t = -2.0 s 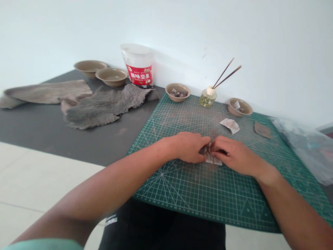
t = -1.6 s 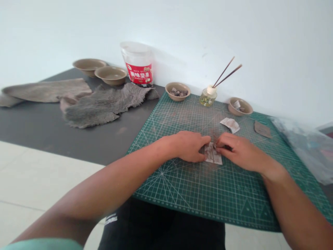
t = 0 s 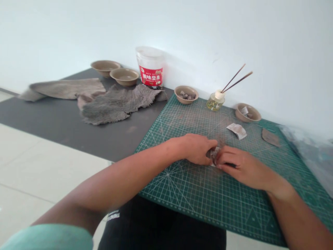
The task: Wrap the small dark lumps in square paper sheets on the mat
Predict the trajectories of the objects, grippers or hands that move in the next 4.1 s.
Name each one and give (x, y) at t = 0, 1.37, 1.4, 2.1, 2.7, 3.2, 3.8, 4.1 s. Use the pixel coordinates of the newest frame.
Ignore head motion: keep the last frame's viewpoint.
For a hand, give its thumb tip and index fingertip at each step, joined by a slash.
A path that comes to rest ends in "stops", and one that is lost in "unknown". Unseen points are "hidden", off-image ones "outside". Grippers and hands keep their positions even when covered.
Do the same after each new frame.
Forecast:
right hand: (221, 161)/(221, 166) (223, 162)/(225, 166) (223, 162)/(224, 166) (220, 155)/(218, 159) (220, 158)/(221, 161) (221, 155)/(219, 158) (222, 155)/(222, 158) (223, 156)/(225, 160)

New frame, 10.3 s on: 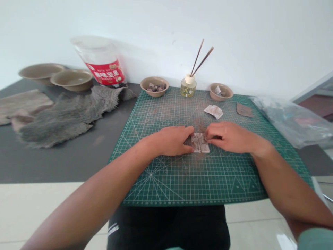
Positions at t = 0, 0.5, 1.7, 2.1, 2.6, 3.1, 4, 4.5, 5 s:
small dark lump: (206, 138) hidden hidden hidden (205, 136) hidden hidden (210, 122) (210, 124)
left hand: (194, 151)/(190, 141) (193, 150)/(190, 142) (194, 151)/(190, 142) (194, 151)/(190, 142) (194, 151)/(190, 142) (194, 151)/(190, 141) (193, 151)/(191, 141) (210, 130)/(209, 117) (207, 131)/(217, 119)
right hand: (206, 145)/(207, 147) (203, 144)/(204, 146) (204, 147)/(205, 150) (203, 147)/(203, 150) (205, 143)/(207, 145) (204, 141)/(205, 144) (205, 146)/(207, 148) (217, 121)/(217, 122) (217, 121)/(212, 121)

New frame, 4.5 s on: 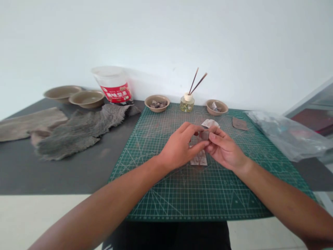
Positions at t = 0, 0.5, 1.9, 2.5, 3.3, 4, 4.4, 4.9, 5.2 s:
stained square paper sheet: (199, 158) (199, 158) (199, 158) (197, 155) (198, 155) (201, 144) (202, 140) (204, 137) (204, 137)
small dark lump: (204, 135) (204, 138) (203, 140) (188, 128) (189, 130) (183, 126) stops
left hand: (205, 143)/(203, 132) (202, 144)/(210, 133) (204, 130)/(212, 132) (196, 129)/(195, 123) (198, 131)/(197, 126) (193, 126)/(192, 121) stops
right hand: (210, 135)/(210, 136) (209, 135)/(206, 135) (210, 139)/(205, 133) (204, 163)/(196, 137) (204, 165)/(195, 144) (203, 151)/(197, 132) (203, 147)/(197, 135) (203, 145)/(199, 135) (204, 144)/(199, 135)

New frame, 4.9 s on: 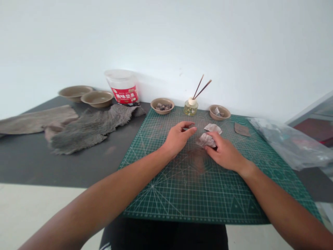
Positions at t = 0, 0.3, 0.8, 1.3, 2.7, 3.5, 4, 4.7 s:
stained square paper sheet: (207, 140) (207, 140) (221, 126) (241, 127) stops
pale square paper sheet: (213, 128) (213, 128) (213, 128) (213, 128) (198, 150) (198, 155) (197, 154) (195, 156)
small dark lump: (186, 128) (185, 128) (186, 129) (186, 129) (183, 125) (207, 138) (198, 148) (196, 152)
left hand: (195, 128)/(194, 125) (196, 128)/(194, 125) (196, 130)/(194, 126) (196, 129)/(194, 126) (193, 124)/(192, 119) (208, 144)/(212, 131) (194, 152)/(193, 147) (193, 160)/(194, 150)
right hand: (205, 148)/(201, 138) (206, 147)/(201, 138) (216, 134)/(220, 120) (237, 126)/(256, 116) (204, 160)/(195, 139) (211, 138)/(202, 132) (199, 151)/(197, 149) (199, 156)/(195, 158)

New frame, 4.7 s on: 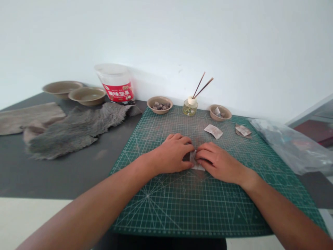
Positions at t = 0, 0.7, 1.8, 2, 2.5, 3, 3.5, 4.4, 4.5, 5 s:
small dark lump: (196, 157) (194, 160) (199, 154) (194, 160) (194, 163) (198, 154) (192, 160) (201, 163) (196, 166) (198, 154)

